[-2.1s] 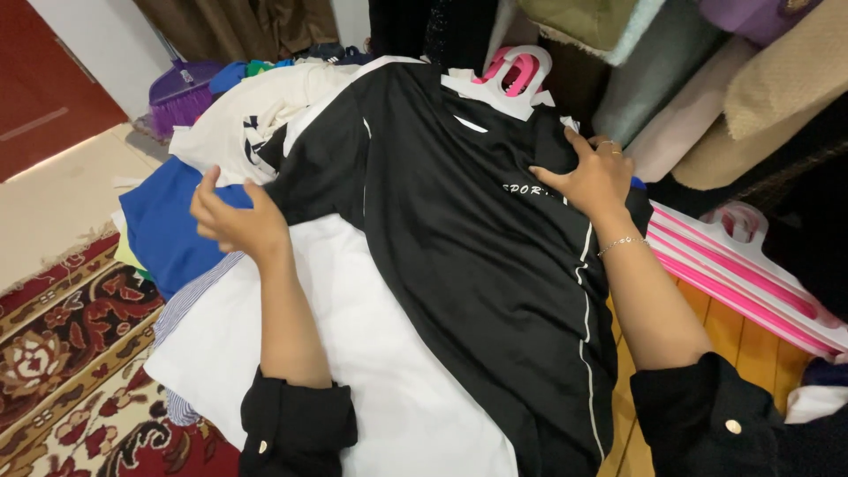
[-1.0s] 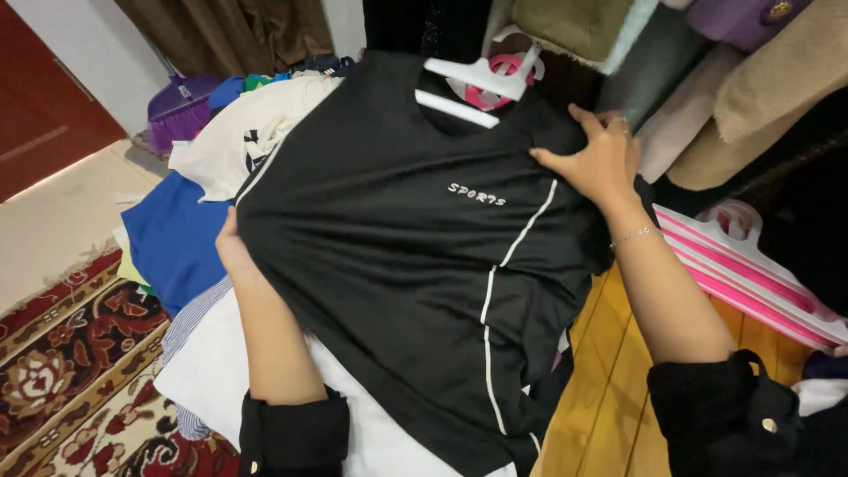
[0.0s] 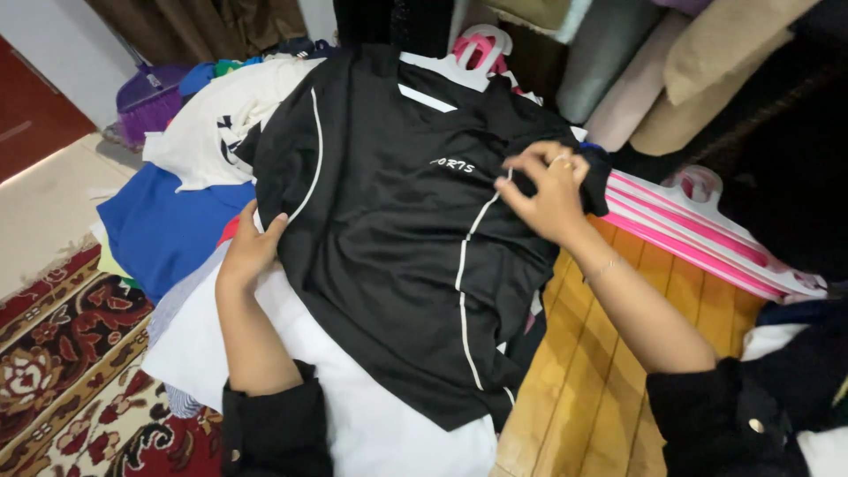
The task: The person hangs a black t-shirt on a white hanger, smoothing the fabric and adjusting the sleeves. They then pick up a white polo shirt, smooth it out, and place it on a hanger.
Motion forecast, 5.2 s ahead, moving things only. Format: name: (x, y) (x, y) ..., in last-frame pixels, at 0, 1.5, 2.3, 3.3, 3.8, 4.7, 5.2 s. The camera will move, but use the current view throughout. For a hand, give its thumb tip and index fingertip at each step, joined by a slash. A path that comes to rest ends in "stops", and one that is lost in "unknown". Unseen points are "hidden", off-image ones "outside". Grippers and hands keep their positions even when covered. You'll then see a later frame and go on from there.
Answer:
black SPORTS t-shirt: (404, 219) (414, 206) (420, 198) (409, 225) (375, 289) (367, 312) (362, 313)
left hand: (301, 210)/(268, 197) (232, 174)/(250, 167) (410, 217)/(381, 182) (207, 241)/(182, 219) (43, 349)/(61, 307) (82, 337)/(72, 319) (32, 372)/(36, 354)
right hand: (498, 185)/(507, 168) (481, 219)/(478, 221) (456, 339)/(446, 303) (472, 372)/(493, 359) outside outside outside

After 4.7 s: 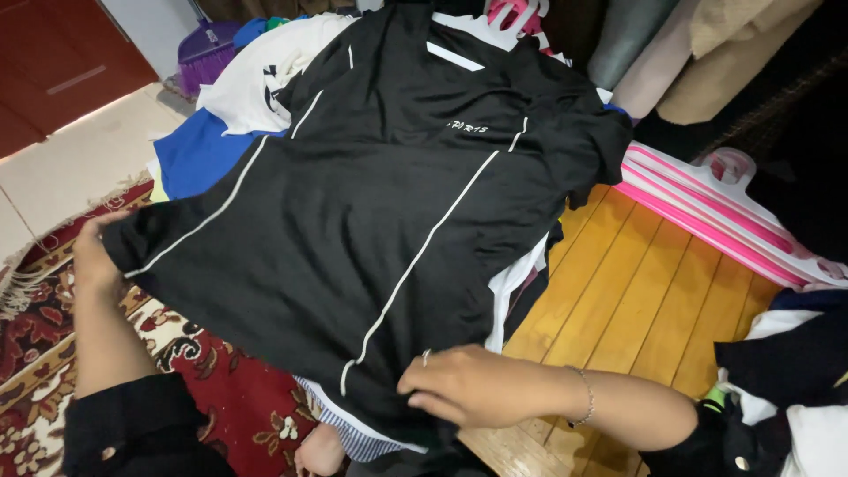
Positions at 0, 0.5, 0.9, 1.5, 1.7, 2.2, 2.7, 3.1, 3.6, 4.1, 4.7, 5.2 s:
black SPORTS t-shirt: (371, 212) (369, 223) (377, 225) (405, 193) (405, 183) (405, 157) (400, 174) (401, 176) stops
white plastic hanger: (484, 29) (484, 29) (484, 29) (484, 29) (483, 21) outside (477, 18) (478, 27) (490, 19) (486, 28) (484, 32) (464, 38)
left hand: (133, 232)/(127, 216) (91, 259)/(95, 243) (193, 239)/(205, 206) (290, 118)/(290, 127) (309, 98)/(310, 114) (278, 52)/(278, 24) (428, 76)/(421, 48) (459, 108)/(442, 76) (477, 116)/(469, 86) (477, 119)/(470, 90) (476, 118)/(470, 92) (476, 119)/(465, 102)
right hand: (413, 401)/(405, 393) (406, 459)/(362, 456) (428, 276)/(409, 264) (524, 104)/(550, 69) (514, 108)/(540, 55) (533, 52)/(564, 7) (513, 102)/(534, 53) (505, 117)/(529, 54) (519, 93)/(550, 47) (511, 105)/(561, 48) (507, 116)/(551, 71) (510, 121)/(541, 57)

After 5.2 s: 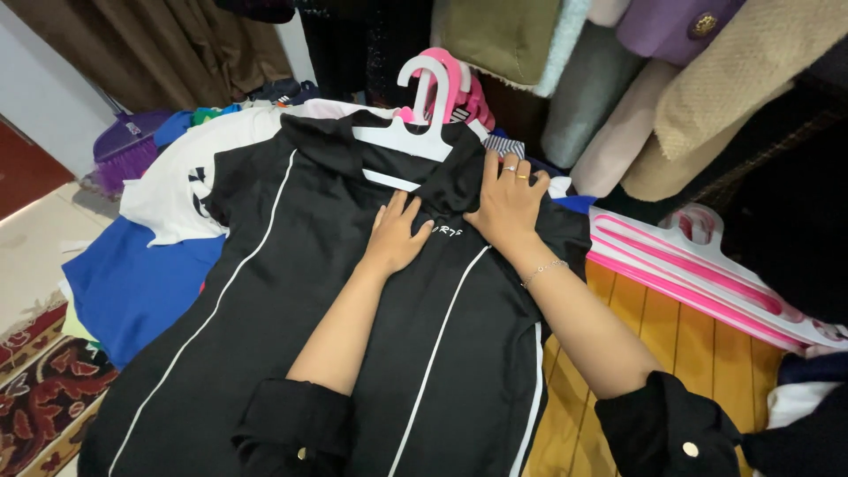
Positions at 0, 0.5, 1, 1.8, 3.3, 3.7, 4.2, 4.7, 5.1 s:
black SPORTS t-shirt: (364, 305) (360, 319) (354, 321) (362, 323) (354, 332) stops
white plastic hanger: (408, 138) (355, 245) (357, 247) (360, 251) (336, 268) (341, 266) (343, 272) (345, 271) (348, 268)
red shirt: hidden (412, 197) (415, 196) (420, 196) (417, 253) (419, 244) (420, 249) stops
striped collared shirt on pink hanger: hidden (429, 152) (429, 152) (439, 152) (403, 202) (412, 202) (424, 228) (429, 234) (432, 231)
plain black shirt on pink hanger: hidden hidden hidden hidden (448, 165) (438, 165) (419, 188) (420, 204) (429, 212)
dark grey shirt on pink hanger: hidden hidden hidden hidden hidden hidden (394, 141) (389, 173) (403, 175)
royal blue shirt on pink hanger: hidden hidden hidden (582, 218) (582, 218) (582, 218) (582, 218) (582, 218) (449, 154)
left hand: (434, 221)/(419, 199) (303, 191)/(334, 184) (310, 187)/(336, 179) (344, 176)/(359, 182) (320, 185)/(338, 187) (311, 178)/(335, 182) (326, 183)/(350, 187) (334, 180)/(350, 186) (333, 181)/(354, 184)
right hand: (472, 215)/(495, 153) (447, 269)/(434, 225) (539, 208)/(533, 210) (581, 238)/(582, 234) (472, 251)/(487, 258) (514, 184)/(529, 153) (469, 197)/(474, 199) (465, 229)/(462, 213) (515, 182)/(537, 148)

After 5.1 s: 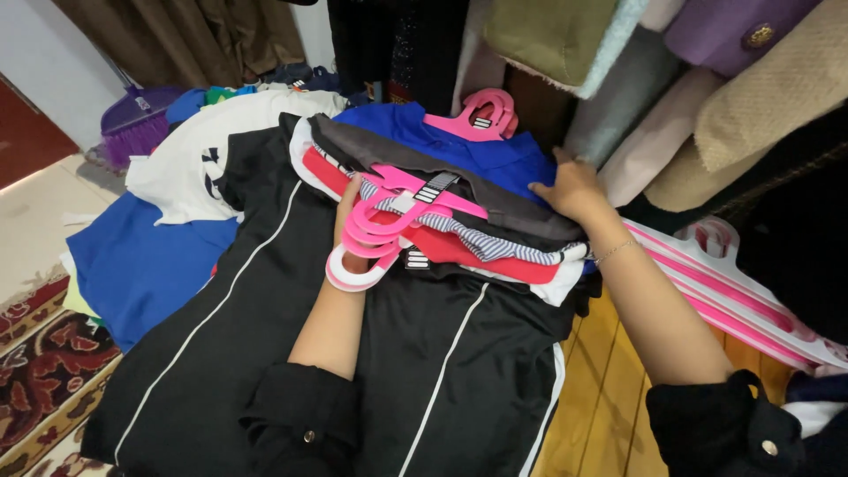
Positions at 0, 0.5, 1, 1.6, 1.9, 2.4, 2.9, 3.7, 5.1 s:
black SPORTS t-shirt: (364, 329) (369, 332) (367, 327) (378, 290) (372, 291) (374, 289) (378, 310) (406, 336) (382, 319)
white plastic hanger: (358, 260) (356, 264) (353, 253) (459, 111) (461, 121) stops
dark grey shirt on pink hanger: (417, 170) (342, 154) (338, 144) hidden hidden hidden hidden hidden hidden
royal blue shirt on pink hanger: (470, 152) (458, 193) (463, 187) hidden hidden hidden hidden hidden (586, 252)
left hand: (350, 171)/(371, 176) (365, 170)/(404, 165) (306, 172)/(347, 160) (404, 180)/(399, 151) (436, 212)/(433, 171) (514, 292)/(511, 234) (560, 409)/(562, 368) (565, 371)/(565, 299) (411, 198)/(414, 174)
right hand: (532, 184)/(555, 151) (485, 249)/(492, 241) (471, 281)/(482, 217) (525, 160)/(552, 158) (506, 151)/(532, 109) (487, 186)/(498, 144) (493, 195)/(508, 152) (558, 261)/(551, 225) (467, 321)/(462, 276)

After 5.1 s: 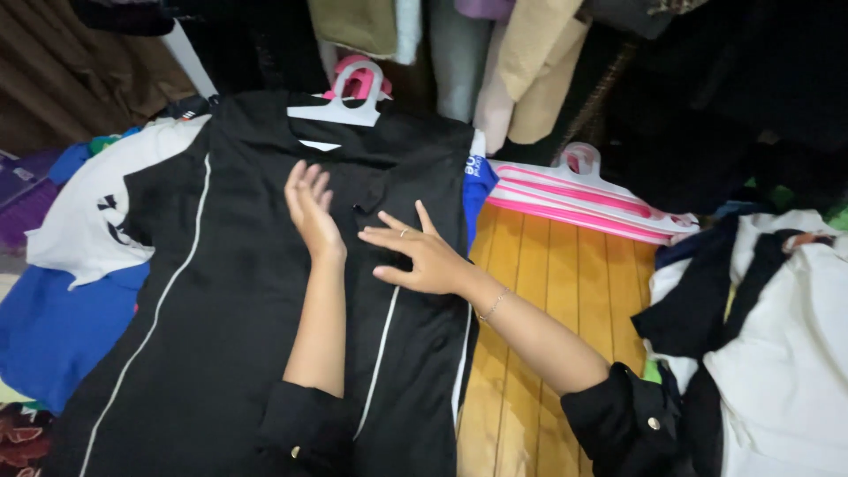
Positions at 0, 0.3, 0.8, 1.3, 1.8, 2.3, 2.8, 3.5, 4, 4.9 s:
black SPORTS t-shirt: (285, 285) (281, 285) (277, 279) (351, 235) stops
white polo shirt: (795, 371) (795, 371) (795, 371) (795, 371) (795, 371) (795, 371) outside outside outside outside
left hand: (301, 184)/(300, 163) (405, 197)/(386, 164) (447, 218)/(425, 185) (450, 227)/(428, 191) (516, 251)/(537, 218) (808, 384)/(819, 346) outside outside outside (729, 213)/(715, 199)
right hand: (373, 274)/(360, 237) (421, 172)/(423, 140) (408, 167)/(444, 123) (432, 178)/(455, 132) (654, 249)/(674, 215) outside outside outside outside outside

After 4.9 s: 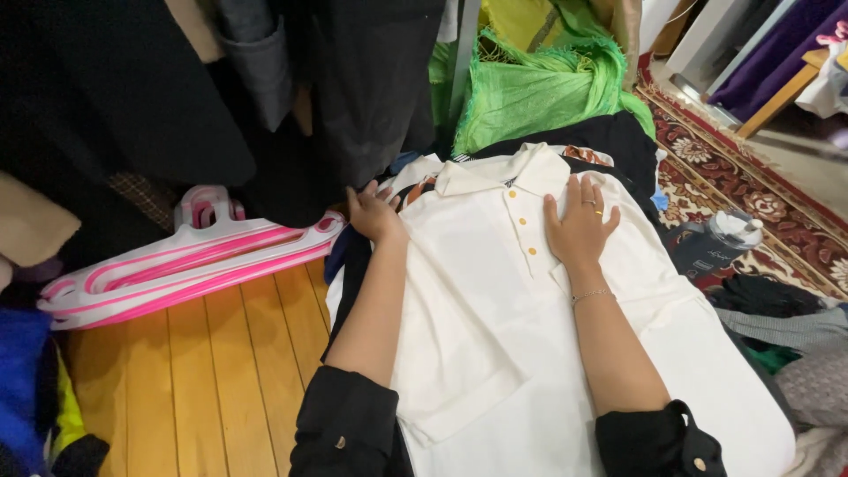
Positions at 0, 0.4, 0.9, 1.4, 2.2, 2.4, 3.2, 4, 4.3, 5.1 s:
white polo shirt: (543, 325) (547, 321) (546, 322) (545, 324) (554, 370) (555, 393) outside outside outside outside
left hand: (361, 194)/(348, 184) (366, 184)/(370, 181) (441, 182)/(425, 174) (447, 192)/(436, 192) (469, 237)/(472, 229) (463, 264)/(438, 236) (340, 308)/(349, 306) (32, 344)/(40, 340) (107, 364)/(83, 352) (43, 409)/(12, 343)
right hand: (548, 196)/(572, 179) (549, 197)/(573, 180) (554, 196)/(573, 180) (553, 195)/(573, 180) (576, 205)/(575, 184) (595, 215)/(595, 207) (507, 254)/(507, 245) (246, 274)/(251, 259) (261, 324)/(262, 294) (306, 331)/(312, 326)

